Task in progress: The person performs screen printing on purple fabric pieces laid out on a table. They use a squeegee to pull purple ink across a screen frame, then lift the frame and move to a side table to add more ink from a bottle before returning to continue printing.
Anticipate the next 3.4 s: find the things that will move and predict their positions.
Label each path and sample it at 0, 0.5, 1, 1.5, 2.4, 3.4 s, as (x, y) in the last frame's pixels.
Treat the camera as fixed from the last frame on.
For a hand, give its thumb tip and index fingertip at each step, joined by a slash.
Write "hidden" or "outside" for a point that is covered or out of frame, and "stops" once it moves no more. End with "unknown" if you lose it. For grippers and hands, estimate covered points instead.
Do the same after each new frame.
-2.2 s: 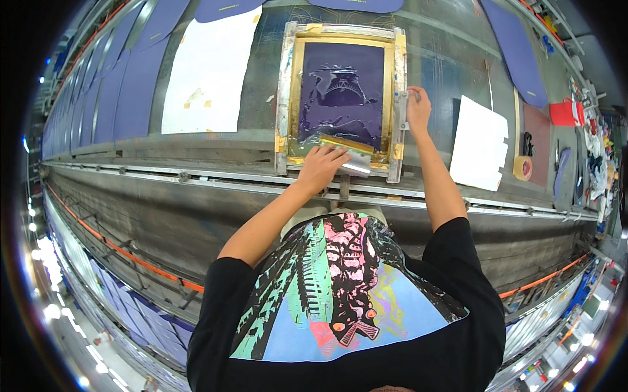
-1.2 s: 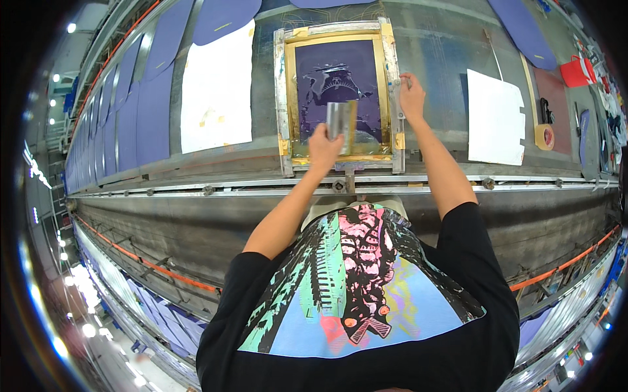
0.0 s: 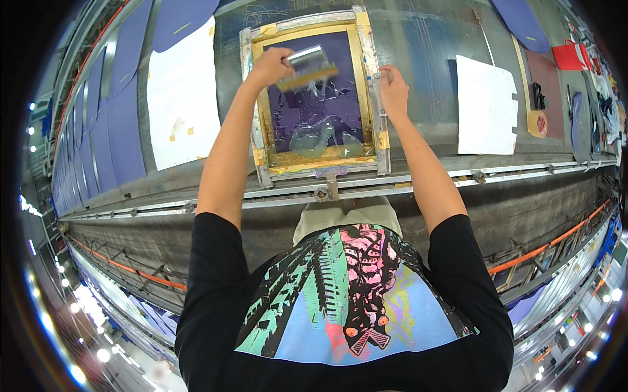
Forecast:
screen printing frame with yellow tape: (314, 98) (312, 93) (313, 91) (314, 90) (213, 110) (133, 153)
metal-handled squeegee: (306, 68) (314, 91) (315, 96) (314, 112) (210, 144) (135, 171)
left hand: (292, 77)/(295, 68) (297, 96)/(306, 85) (297, 101)/(307, 90) (301, 117)/(311, 106) (211, 162)/(208, 146) (137, 180)/(136, 179)
right hand: (384, 73)/(382, 70) (385, 73)/(382, 71) (384, 72)/(383, 70) (385, 71)/(383, 68) (263, 63)/(261, 63) (151, 132)/(152, 130)

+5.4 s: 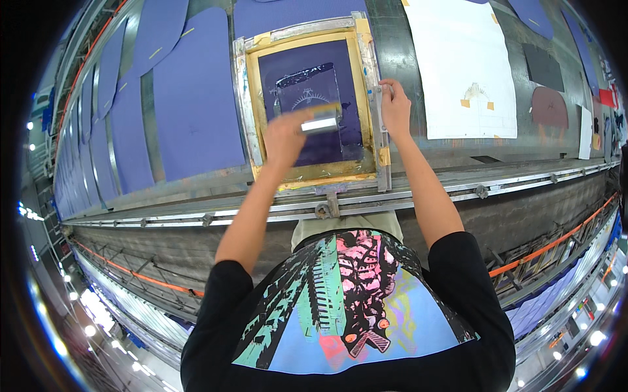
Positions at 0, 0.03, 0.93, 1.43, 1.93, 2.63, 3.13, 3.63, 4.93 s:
screen printing frame with yellow tape: (311, 104) (309, 105) (308, 106) (308, 107) (283, 108) (197, 139) (201, 138) (201, 140) (163, 151)
metal-handled squeegee: (315, 119) (313, 110) (311, 125) (310, 87) (293, 149) (205, 192) (192, 117) (191, 113) (168, 177)
left hand: (299, 125)/(310, 110) (297, 117)/(306, 100) (298, 131)/(310, 122) (294, 95)/(304, 84) (284, 163)/(291, 146) (203, 203)/(205, 190) (184, 129)/(191, 119) (185, 124)/(191, 112) (169, 189)/(167, 175)
right hand: (385, 87)/(382, 84) (384, 87)/(381, 84) (383, 88)/(379, 85) (382, 88)/(378, 86) (356, 74)/(353, 72) (241, 111)/(241, 109) (247, 113)/(247, 111) (248, 113)/(248, 111) (188, 124)/(189, 122)

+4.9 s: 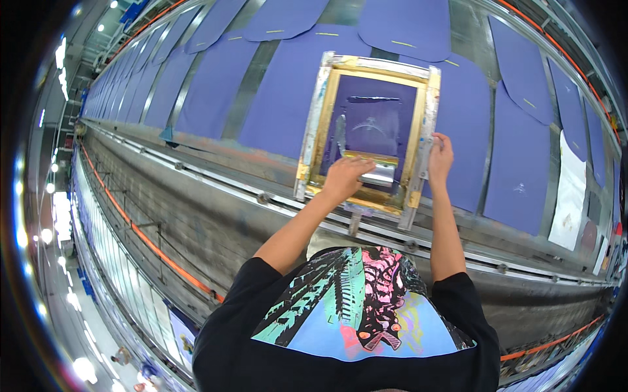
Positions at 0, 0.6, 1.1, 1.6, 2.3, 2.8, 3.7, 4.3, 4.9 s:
screen printing frame with yellow tape: (368, 135) (298, 125) (297, 127) (297, 127) (301, 127) (280, 116) (210, 114) stops
metal-handled squeegee: (371, 169) (284, 168) (304, 100) (304, 97) (307, 110) (272, 145) (204, 126) (203, 120) (208, 109)
left hand: (358, 181)/(374, 166) (273, 178)/(284, 165) (290, 107)/(302, 100) (291, 104)/(303, 96) (295, 114)/(307, 109) (262, 155)/(272, 141) (198, 133)/(205, 123) (197, 119)/(204, 113) (202, 111)/(208, 105)
right hand: (437, 139)/(434, 137) (357, 125)/(357, 125) (357, 128)/(355, 128) (357, 129)/(356, 129) (361, 130)/(360, 128) (334, 109)/(334, 109) (243, 108)/(244, 108) stops

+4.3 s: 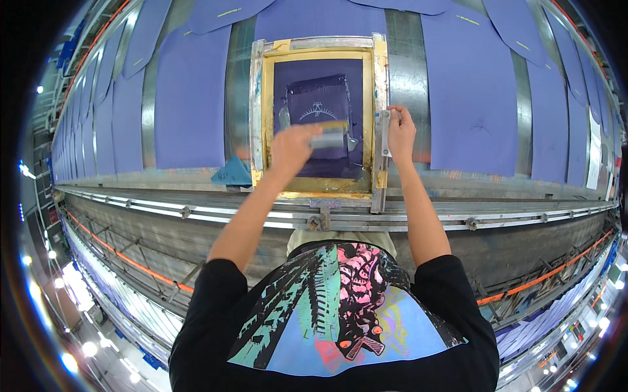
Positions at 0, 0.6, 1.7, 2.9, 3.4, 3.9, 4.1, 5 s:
screen printing frame with yellow tape: (319, 120) (318, 119) (207, 129) (199, 131) (200, 132) (204, 131) (195, 129) (137, 149)
metal-handled squeegee: (322, 135) (323, 116) (210, 159) (195, 122) (197, 136) (199, 154) (191, 161) (135, 173)
left hand: (306, 137)/(319, 125) (309, 121)/(320, 109) (203, 171)/(206, 156) (187, 131)/(193, 120) (188, 139)/(195, 129) (193, 160)/(201, 150) (186, 170)/(188, 158) (133, 180)/(134, 173)
right hand: (394, 111)/(390, 109) (394, 111)/(389, 109) (255, 109)/(255, 107) (243, 115)/(244, 114) (245, 114)/(246, 113) (250, 111)/(251, 109) (229, 105)/(231, 104) (152, 135)/(155, 134)

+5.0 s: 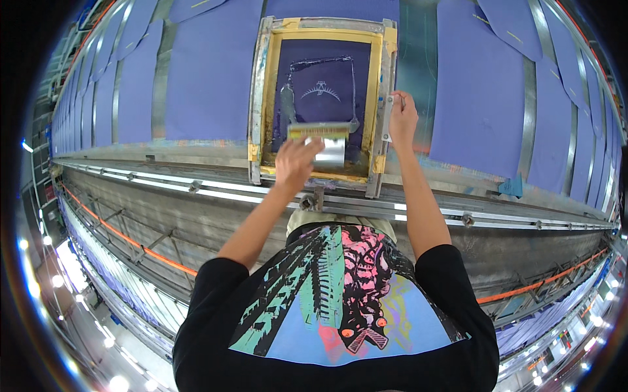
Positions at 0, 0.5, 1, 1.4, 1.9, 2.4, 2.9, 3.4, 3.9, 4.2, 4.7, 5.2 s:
screen printing frame with yellow tape: (323, 102) (320, 100) (321, 98) (317, 99) (309, 96) (210, 99) (214, 102) (214, 100) (213, 100) (211, 99) (197, 102) (189, 110)
metal-handled squeegee: (320, 143) (320, 112) (321, 99) (316, 67) (310, 133) (206, 136) (206, 79) (208, 98) (210, 112) (210, 79) (196, 132) (189, 134)
left hand: (305, 154)/(321, 143) (306, 120)/(322, 110) (305, 108)/(322, 100) (303, 76)/(317, 66) (297, 146)/(309, 129) (202, 150)/(206, 134) (196, 90)/(206, 79) (197, 106)/(206, 93) (200, 114)/(209, 105) (201, 87)/(209, 79) (190, 143)/(193, 128) (186, 148)/(189, 132)
right hand: (397, 96)/(393, 95) (396, 97)/(392, 96) (396, 96)/(392, 96) (393, 95)/(389, 93) (385, 79)/(383, 78) (263, 82)/(265, 82) (265, 87)/(268, 86) (264, 88)/(267, 86) (266, 87)/(269, 85) (260, 86)/(262, 83) (235, 76)/(240, 74) (231, 96)/(232, 95)

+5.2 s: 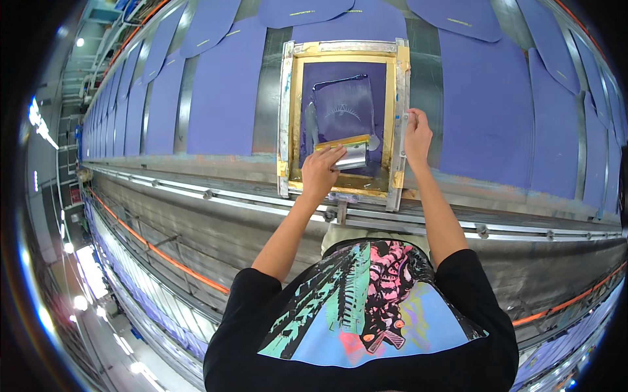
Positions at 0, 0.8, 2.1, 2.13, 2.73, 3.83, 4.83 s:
metal-handled squeegee: (343, 153) (339, 119) (340, 143) (339, 145) (338, 150) (332, 127) (336, 136)
left hand: (334, 171)/(346, 151) (327, 127)/(341, 119) (330, 150)/(341, 141) (331, 155)/(341, 144) (327, 163)/(341, 146) (316, 131)/(331, 122) (324, 142)/(338, 133)

